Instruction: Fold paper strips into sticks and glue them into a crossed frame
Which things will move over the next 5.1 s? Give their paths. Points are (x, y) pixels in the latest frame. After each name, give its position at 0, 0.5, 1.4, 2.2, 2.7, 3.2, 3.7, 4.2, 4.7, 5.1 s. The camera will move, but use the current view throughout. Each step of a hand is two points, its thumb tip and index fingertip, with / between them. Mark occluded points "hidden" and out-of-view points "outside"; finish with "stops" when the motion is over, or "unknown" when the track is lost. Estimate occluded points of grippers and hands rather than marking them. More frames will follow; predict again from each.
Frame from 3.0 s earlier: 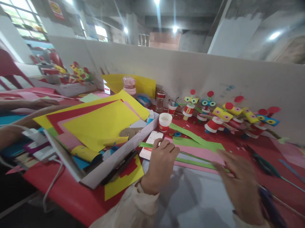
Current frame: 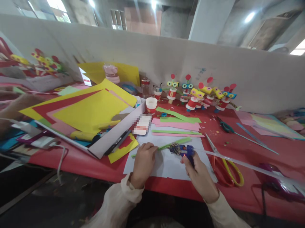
folded green paper strip: (163, 148) (162, 148) (160, 148) (162, 148) (161, 148) (162, 148) (182, 125) (178, 124) (165, 115) (152, 114)
blue hot glue gun: (184, 151) (180, 149) (196, 144) (209, 141) (191, 144) (214, 137) (215, 140) stops
left hand: (153, 151)/(159, 150) (154, 151)/(160, 150) (153, 150)/(159, 149) (154, 150)/(159, 149) (153, 150)/(159, 149) (154, 153)/(159, 151) (166, 129)/(172, 130) (163, 125)/(168, 125) (163, 120)/(166, 120) (163, 118)/(162, 120)
right hand: (185, 157)/(184, 157) (181, 154)/(181, 154) (197, 148)/(197, 145) (209, 146)/(209, 145) (192, 148)/(192, 147) (215, 140)/(215, 146) (176, 128)/(173, 127) (187, 122)/(188, 122) (195, 123)/(196, 124) (173, 129)/(173, 131)

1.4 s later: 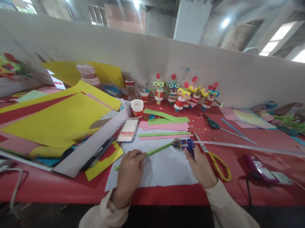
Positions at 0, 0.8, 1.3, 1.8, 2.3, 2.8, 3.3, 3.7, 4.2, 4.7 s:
folded green paper strip: (149, 154) (150, 154) (149, 154) (150, 154) (170, 127) (166, 126) (151, 118) (137, 118) (138, 119) (167, 129)
blue hot glue gun: (185, 145) (197, 141) (180, 146) (202, 136) (205, 139) stops
left hand: (141, 157)/(147, 155) (141, 157)/(147, 155) (141, 158)/(148, 155) (142, 160)/(147, 158) (154, 133)/(159, 133) (149, 128)/(155, 128) (148, 124)/(151, 124) (149, 122)/(148, 124) (121, 111)/(120, 115) (155, 125)/(155, 126)
right hand: (186, 150)/(186, 146) (197, 147)/(197, 145) (181, 150)/(182, 149) (203, 138)/(204, 145) (162, 131)/(160, 130) (174, 124)/(175, 124) (182, 124)/(184, 124) (161, 132)/(161, 134) (176, 127)/(176, 129) (165, 130)/(163, 129)

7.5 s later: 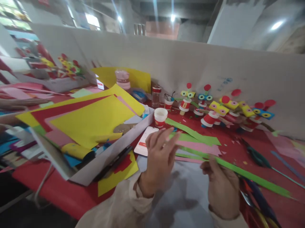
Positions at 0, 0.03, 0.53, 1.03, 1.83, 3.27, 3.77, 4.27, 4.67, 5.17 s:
folded green paper strip: (224, 164) (221, 165) (177, 144) (187, 153) (191, 157) stops
pink paper strip: (194, 148) (194, 148) (194, 148) (194, 148) (195, 146) (174, 208) (172, 206) (178, 202) (181, 204) (182, 205)
left hand: (175, 144)/(178, 135) (181, 148)/(186, 138) (179, 149)/(180, 139) (176, 160)/(190, 157) (180, 146)/(184, 151) (160, 221)/(162, 218) (161, 210)/(161, 211) (177, 216)/(177, 213) (182, 210)/(184, 210) (182, 209)/(181, 210)
right hand: (211, 156)/(206, 163) (207, 156)/(203, 164) (246, 171)/(231, 173) (168, 200)/(170, 202) (170, 202)/(167, 202) (179, 214)/(173, 208) unknown

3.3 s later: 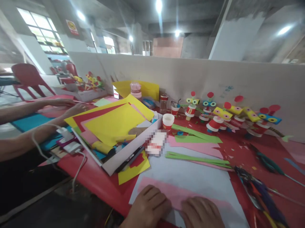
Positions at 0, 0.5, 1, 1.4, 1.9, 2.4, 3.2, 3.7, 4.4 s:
pink paper strip: (181, 197) (180, 197) (185, 196) (188, 198) (189, 199) (189, 198) (175, 195) (185, 198) (185, 199)
left hand: (170, 207)/(171, 207) (170, 201)/(170, 202) (184, 210)/(185, 207) (189, 204)/(190, 205) (188, 202)/(188, 204) (186, 200)/(186, 204) (152, 184)/(151, 189) (160, 197)/(168, 184) (163, 216)/(162, 188)

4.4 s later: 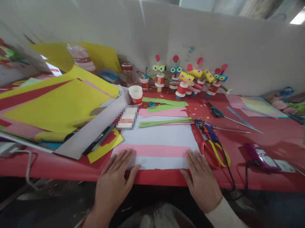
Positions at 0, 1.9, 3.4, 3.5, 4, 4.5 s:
left hand: (138, 168)/(134, 151) (142, 147)/(150, 139) (162, 149)/(162, 152) (162, 148)/(161, 151) (163, 148)/(162, 148) (164, 147)/(164, 148)
right hand: (181, 171)/(186, 153) (181, 145)/(186, 137) (181, 149)/(181, 151) (181, 149)/(181, 151) (181, 147)/(183, 148) (173, 157)/(169, 143)

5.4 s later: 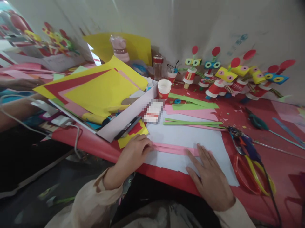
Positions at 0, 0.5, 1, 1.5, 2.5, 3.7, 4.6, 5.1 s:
pink paper strip: (168, 149) (168, 149) (163, 148) (165, 148) (170, 149) (173, 148) (172, 154) (170, 155)
left hand: (152, 147)/(150, 151) (150, 144)/(145, 151) (141, 144)/(140, 150) (138, 148)/(148, 147) (158, 169)/(161, 150) (192, 150)/(195, 151) (196, 162)/(202, 162) (193, 165)/(200, 162)
right hand: (188, 168)/(186, 151) (189, 169)/(186, 151) (189, 170)/(186, 153) (191, 170)/(186, 154) (184, 171)/(182, 152) (205, 159)/(200, 154) (213, 164)/(204, 158) (212, 167)/(204, 160)

